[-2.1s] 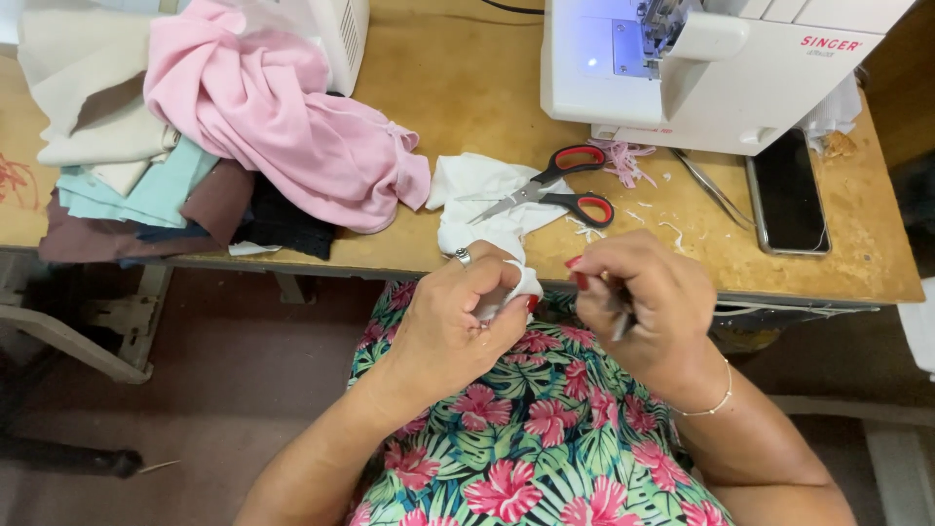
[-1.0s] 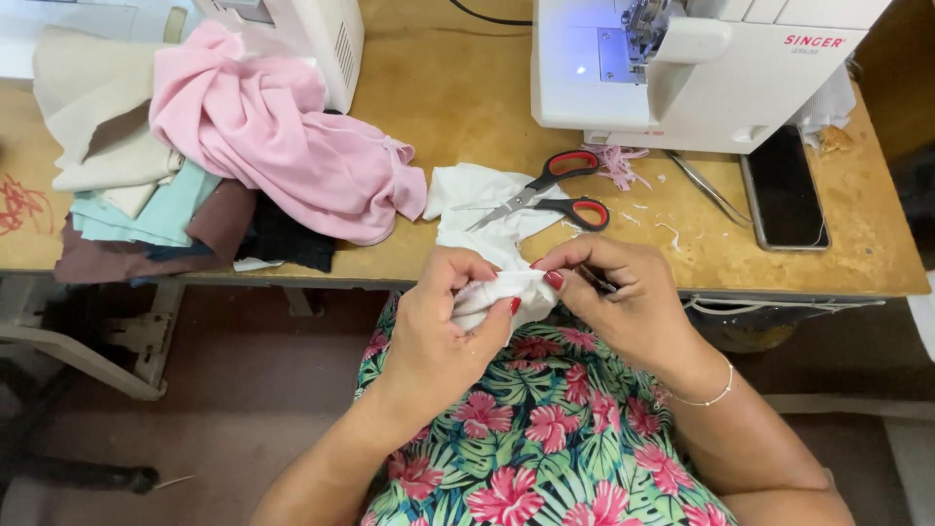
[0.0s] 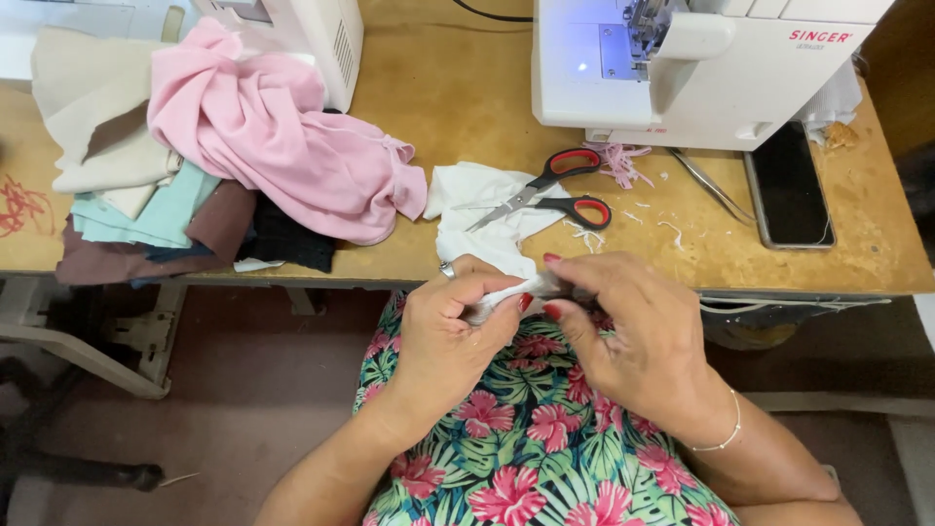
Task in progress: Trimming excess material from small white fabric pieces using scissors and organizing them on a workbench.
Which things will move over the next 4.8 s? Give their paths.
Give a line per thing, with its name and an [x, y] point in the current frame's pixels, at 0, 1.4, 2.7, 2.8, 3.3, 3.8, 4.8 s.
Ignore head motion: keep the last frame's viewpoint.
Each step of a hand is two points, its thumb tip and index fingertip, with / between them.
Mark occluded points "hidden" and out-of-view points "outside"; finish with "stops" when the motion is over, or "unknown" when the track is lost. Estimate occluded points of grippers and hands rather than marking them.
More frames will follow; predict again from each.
white fabric piece: [494, 256] [489, 251] [510, 254] [512, 258] [512, 236] [513, 270] [465, 155]
small dark thread snips: [573, 295] [583, 339] [809, 295] [653, 291] [565, 308] [604, 288] [564, 249]
left hand: [518, 300]/[525, 287] [522, 298]/[528, 294] [482, 235]/[490, 226] [494, 243]/[500, 235] [514, 247]/[525, 231] [481, 227]/[496, 213] [412, 36]/[407, 31]
right hand: [551, 296]/[545, 267] [543, 293]/[533, 282] [739, 275]/[745, 273] [621, 269]/[598, 257] [514, 306]/[538, 303] [561, 284]/[556, 313] [754, 426]/[756, 438]

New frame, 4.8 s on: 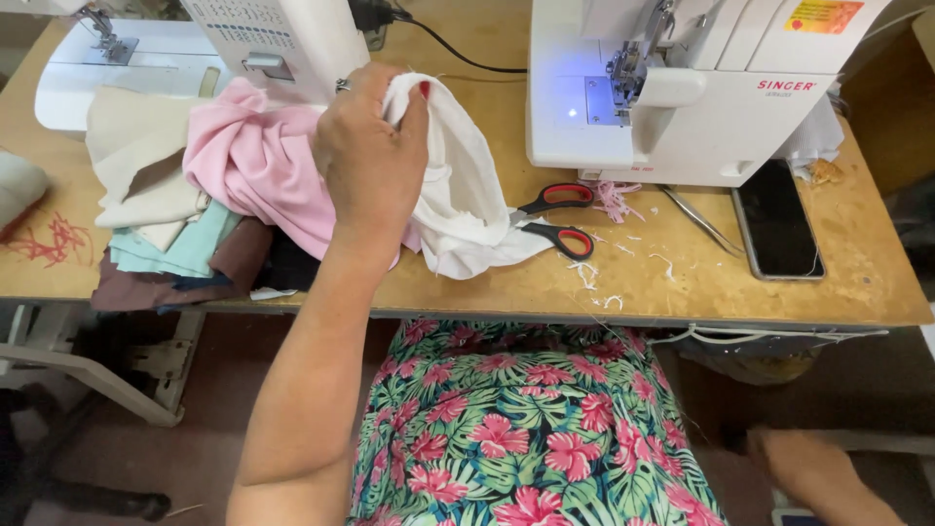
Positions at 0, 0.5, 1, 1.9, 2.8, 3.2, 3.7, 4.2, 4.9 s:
white fabric piece: [460, 190] [456, 240] [456, 259] [481, 249] [473, 257] [463, 257] [463, 249] [492, 254] [485, 235]
small dark thread snips: [553, 275] [539, 260] [606, 285] [571, 247] [547, 193] [564, 199] [660, 217] [639, 222] [674, 176]
left hand: [412, 89]/[408, 85] [351, 129]/[380, 100] [464, 167]/[460, 162] [497, 178]/[503, 172] [461, 220]/[451, 185] [414, 205]/[422, 208] [405, 176]/[407, 180] [451, 218]/[467, 200] [472, 266]/[483, 267]
right hand: [756, 453]/[760, 466] [512, 257]/[498, 249] [601, 277]/[571, 262] [511, 239]/[535, 189] [492, 197]/[505, 184] [531, 216]/[531, 199] [636, 224]/[629, 224] [589, 228]/[574, 187] [626, 178]/[634, 128]

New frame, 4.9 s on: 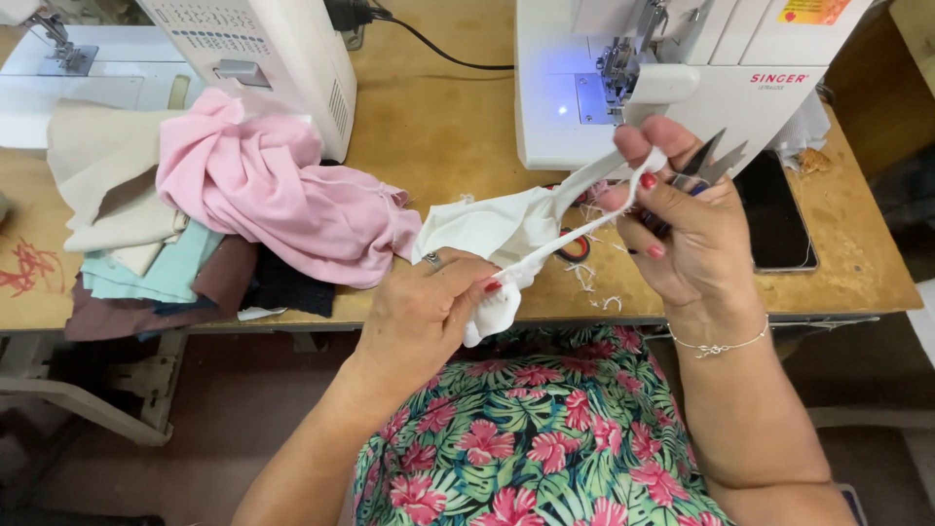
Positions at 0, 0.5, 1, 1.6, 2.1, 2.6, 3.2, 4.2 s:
white fabric piece: [494, 245] [491, 251] [483, 259] [486, 260] [497, 256] [466, 258] [463, 257] [469, 272]
small dark thread snips: [690, 178] [580, 163] [607, 213] [759, 225] [567, 279] [555, 257] [549, 299] [551, 283]
left hand: [482, 278]/[493, 278] [491, 304]/[503, 302] [436, 282]/[463, 286] [472, 243]/[487, 237] [496, 248]/[491, 253] [427, 269]/[428, 288] [471, 275]/[454, 270] [472, 299]/[468, 245]
right hand: [638, 181]/[647, 130] [545, 178]/[514, 128] [567, 196]/[543, 196] [713, 193]/[713, 189] [521, 284]/[513, 253] [518, 248]/[507, 238] [493, 281]/[486, 264] [516, 279]/[511, 272]

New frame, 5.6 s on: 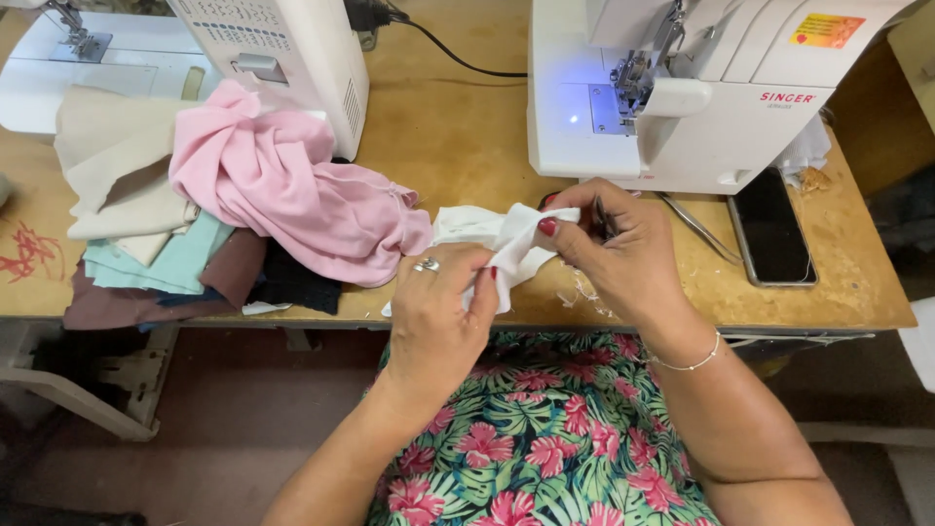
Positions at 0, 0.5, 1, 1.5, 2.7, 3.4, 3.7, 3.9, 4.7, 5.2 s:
white fabric piece: [497, 248] [487, 267] [487, 258] [482, 255] stops
small dark thread snips: [599, 222] [591, 245] [554, 296] [536, 292] [578, 287] [560, 305] stops
left hand: [488, 263]/[492, 261] [496, 297]/[497, 269] [503, 286]/[505, 275] [496, 280]/[507, 274] [515, 296]/[505, 285] [509, 287]/[515, 310] stops
right hand: [539, 223]/[547, 214] [545, 246]/[543, 242] [541, 297]/[519, 301] [527, 287]/[517, 311] [538, 280]/[542, 271] [545, 307]/[541, 281] [541, 308]/[535, 285] [540, 304]/[536, 281] [540, 312]/[535, 290] [541, 308]/[537, 289]

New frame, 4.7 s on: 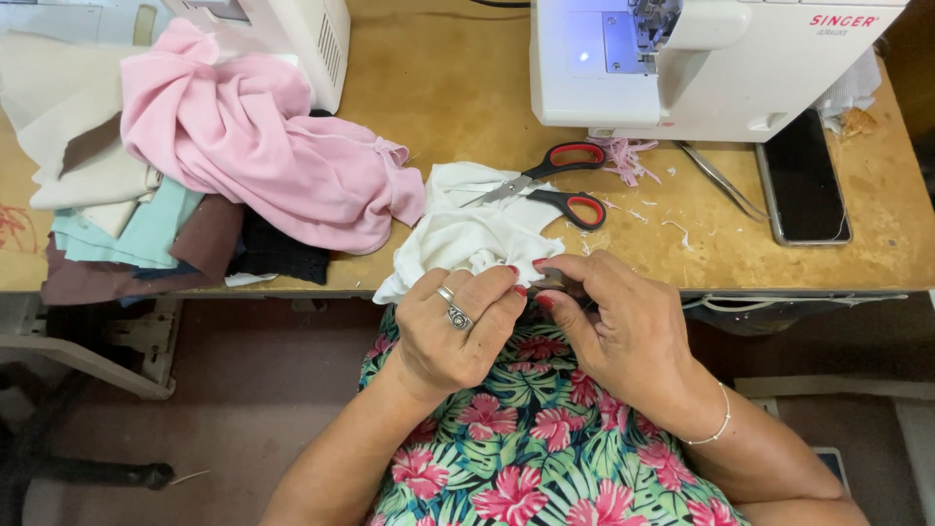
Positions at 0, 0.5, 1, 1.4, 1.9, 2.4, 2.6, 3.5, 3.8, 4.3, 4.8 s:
white fabric piece: [475, 238] [473, 239] [473, 238] [474, 238] [474, 239] [475, 239] [473, 237] [479, 200] [505, 199] [466, 217] [462, 219]
small dark thread snips: [565, 286] [565, 285] [565, 286] [565, 286] [566, 283] [562, 296] [562, 288] [591, 201] [583, 228] [574, 259] [561, 264]
left hand: [508, 275]/[517, 296] [506, 274]/[516, 298] [506, 278]/[517, 296] [508, 279]/[518, 298] [507, 279]/[516, 300] [509, 283]/[518, 304] [501, 273]/[510, 300] [594, 50]/[584, 40] [503, 174]/[494, 170] [508, 266]/[503, 267] [484, 270]/[482, 276]
right hand: [546, 292]/[541, 267] [547, 288]/[543, 266] [548, 290]/[543, 268] [543, 288]/[542, 265] [541, 280]/[539, 261] [539, 297]/[536, 272] [540, 291]/[548, 252] [542, 209]/[573, 196] [538, 239]/[541, 215] [524, 273]/[527, 248] [527, 280]/[523, 284]

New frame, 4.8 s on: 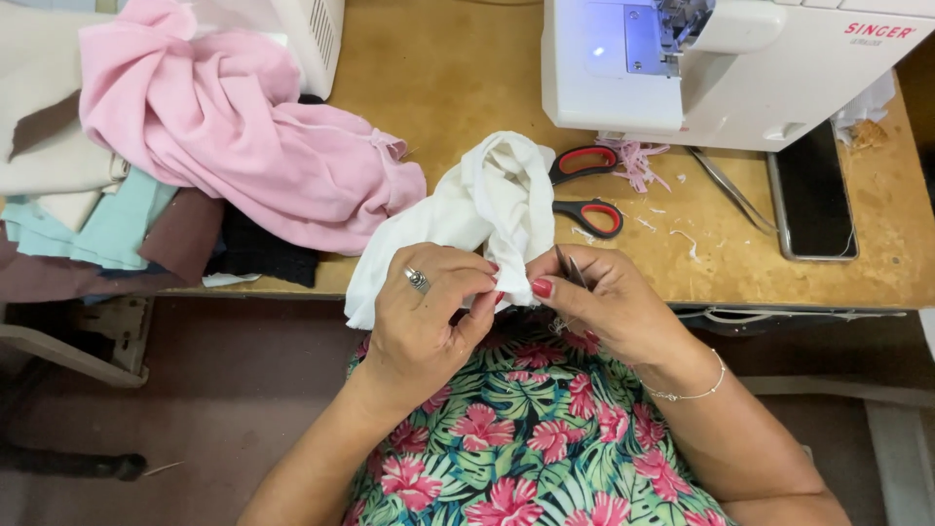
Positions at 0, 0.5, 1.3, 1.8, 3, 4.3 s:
small dark thread snips: [571, 272] [556, 303] [552, 316] [558, 276] [575, 295] [617, 281]
left hand: [496, 280]/[493, 285] [498, 285]/[501, 281] [476, 273]/[494, 264] [501, 287]/[509, 271] [503, 291]/[513, 274] [499, 295]/[505, 281]
right hand: [535, 287]/[529, 291] [520, 289]/[511, 289] [506, 309]/[507, 291] [524, 247]/[494, 249] [539, 283]/[514, 272] [592, 251]/[584, 258]

